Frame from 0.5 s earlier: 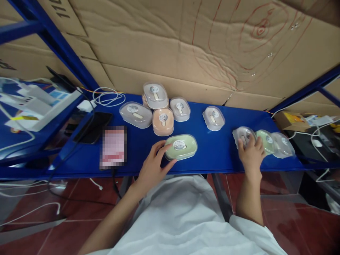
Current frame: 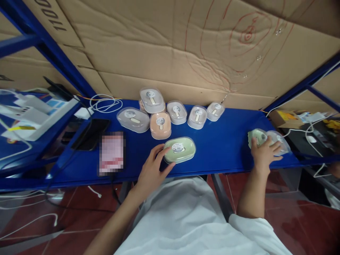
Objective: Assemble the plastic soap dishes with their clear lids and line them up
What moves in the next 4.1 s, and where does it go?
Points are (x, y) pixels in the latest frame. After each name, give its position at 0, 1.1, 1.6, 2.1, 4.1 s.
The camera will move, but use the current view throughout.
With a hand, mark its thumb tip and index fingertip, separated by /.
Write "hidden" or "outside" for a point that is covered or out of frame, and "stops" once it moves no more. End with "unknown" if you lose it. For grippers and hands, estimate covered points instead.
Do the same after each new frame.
green oval soap dish tray: (180, 150) (196, 137) (199, 137) stops
gray soap dish tray: (197, 117) (197, 117) (201, 115) (202, 110) (202, 110)
green square soap dish tray: (258, 139) (230, 117) stops
gray soap dish tray: (278, 142) (242, 122) (248, 121) stops
clear oval lid: (179, 147) (195, 134) (199, 134) stops
clear square lid: (198, 113) (198, 113) (198, 112) (198, 105) (196, 98)
clear square lid: (259, 136) (228, 113) (228, 113) (228, 113) hidden
clear square lid: (279, 140) (242, 119) (248, 119) stops
left hand: (172, 162)/(170, 148) (192, 147)/(188, 136) (180, 120)/(179, 108) (182, 106)/(181, 99) (202, 145)/(203, 132)
right hand: (252, 136)/(267, 134) (239, 115)/(246, 114) (199, 124)/(194, 117) (198, 110)/(194, 104) (214, 114)/(210, 116)

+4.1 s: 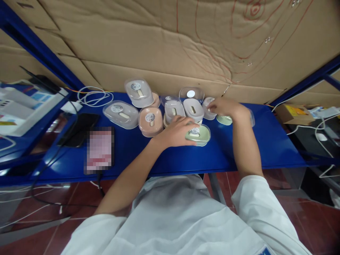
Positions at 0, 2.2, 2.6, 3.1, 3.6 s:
green square soap dish tray: (224, 118) (229, 112) (197, 101) stops
gray soap dish tray: (250, 118) (250, 118) (250, 118) (243, 119) (241, 122)
cream oval soap dish base: hidden (204, 155) (210, 150) (216, 121) (191, 107)
clear oval lid: (195, 132) hidden hidden hidden (199, 121)
clear square lid: (210, 104) (213, 93) stops
left hand: (197, 143)/(199, 128) (213, 157)/(208, 152) (210, 164)/(211, 153) (209, 134)/(214, 131) (193, 119)/(198, 108)
right hand: (211, 109)/(208, 111) (224, 118)/(225, 111) (223, 106)/(220, 97) (241, 120)/(241, 111) unknown

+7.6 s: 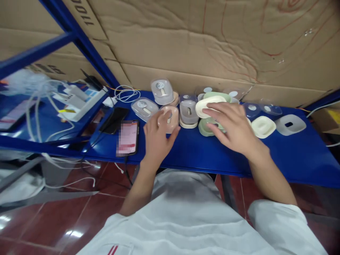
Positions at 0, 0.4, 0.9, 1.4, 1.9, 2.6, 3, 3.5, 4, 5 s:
pink oval soap dish tray: (168, 119) (166, 126) (168, 138) (175, 135) (169, 131) (164, 134) stops
gray soap dish tray: (162, 91) (162, 91) (162, 91) (162, 91) (162, 91) (163, 91) (176, 99) (188, 100) (185, 100) (200, 96)
clear oval lid: (168, 116) (167, 122) (175, 138) (203, 98) (202, 100) (202, 100) hidden hidden hidden hidden
clear square lid: (161, 87) (161, 87) (161, 87) (161, 87) (161, 87) (162, 88) (176, 94) (193, 89) (191, 87) (187, 83)
left hand: (179, 128)/(170, 112) (173, 135)/(169, 130) (183, 148)/(178, 135) (182, 143)/(182, 136) (174, 139)/(176, 131) (173, 99)/(164, 84) (177, 107)/(178, 91) (186, 114)/(185, 85) (185, 112)/(184, 83) unknown

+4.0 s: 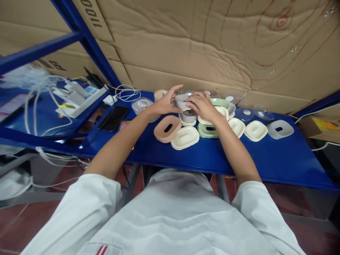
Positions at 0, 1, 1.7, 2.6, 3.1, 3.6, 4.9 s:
gray soap dish tray: (185, 101) (193, 99) stops
pink square soap dish tray: (160, 96) hidden (170, 90) (173, 99) (175, 98) (184, 79) (218, 95)
cream square soap dish base: hidden hidden (168, 96) hidden hidden (167, 109) (167, 109)
clear square lid: (142, 105) (142, 105) (142, 105) (142, 105) (142, 105) (142, 105) (129, 92)
right hand: (187, 104)/(185, 104) (181, 112)/(177, 107) (177, 98)/(173, 84) (173, 109)/(176, 105) (172, 99)/(175, 96) (180, 89)/(181, 87) (146, 111)/(148, 108)

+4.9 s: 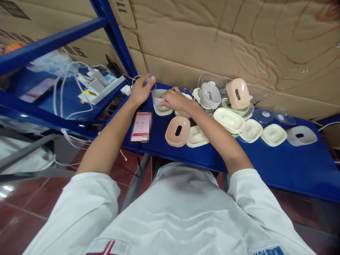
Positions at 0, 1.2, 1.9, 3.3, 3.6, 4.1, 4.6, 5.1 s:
pink oval soap dish tray: (177, 131) (186, 125) (182, 120) (182, 120) (180, 126) (202, 143) (202, 144) (200, 144)
gray soap dish tray: (161, 101) (184, 92) stops
cream oval soap dish base: (229, 120) (233, 123) (264, 129) stops
cream oval soap dish base: (197, 137) (197, 137) (197, 137) (196, 142) (198, 145) (202, 154) hidden hidden
clear oval lid: hidden hidden (239, 128) (239, 128) (239, 128) (239, 128) (239, 129) (200, 142)
clear square lid: (149, 83) (158, 98) stops
left hand: (154, 79)/(153, 78) (174, 137)/(185, 131) (191, 147)/(191, 136) (183, 140)/(186, 129) (180, 137)/(184, 133) (194, 155)/(202, 151) (195, 156)/(199, 153) (195, 156)/(197, 136)
right hand: (162, 104)/(164, 101) (238, 141)/(228, 130) (270, 137)/(273, 125) (209, 149)/(207, 138) (207, 160)/(203, 154) (207, 160)/(206, 147) (233, 141)/(239, 128) (205, 161)/(203, 147)

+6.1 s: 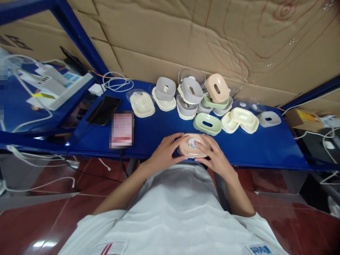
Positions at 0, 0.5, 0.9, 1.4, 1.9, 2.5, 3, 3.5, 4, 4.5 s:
green oval soap dish tray: (207, 124) (207, 124) (199, 126) (181, 126) (187, 130) (188, 128) (185, 133) (180, 128) (182, 129) (182, 130)
pink oval soap dish tray: (193, 146) (263, 143) (265, 138) stops
cream oval soap dish base: (244, 118) (244, 118) (244, 118) (244, 118) (244, 118) (244, 118) (232, 122) (201, 135) hidden hidden
cream square soap dish base: (230, 123) (230, 123) (230, 123) (208, 136) hidden hidden hidden hidden (217, 129) (217, 129)
clear oval lid: (193, 143) (265, 141) (267, 137) stops
left hand: (186, 158)/(189, 137) (185, 154)/(190, 143) (184, 150)/(188, 136) (177, 142)/(179, 133) (182, 146)/(187, 138) (185, 143)/(187, 135) (181, 145)/(184, 139) (176, 141)/(177, 134) (177, 143)/(181, 137) (178, 144)/(182, 138)
right hand: (198, 160)/(196, 144) (258, 150)/(271, 141) (201, 145)/(198, 133) (205, 150)/(203, 143) (199, 145)/(198, 130) (197, 140)/(195, 130) (219, 130)/(218, 123) (208, 145)/(205, 134) (232, 110)/(240, 103) (246, 108)/(244, 104)

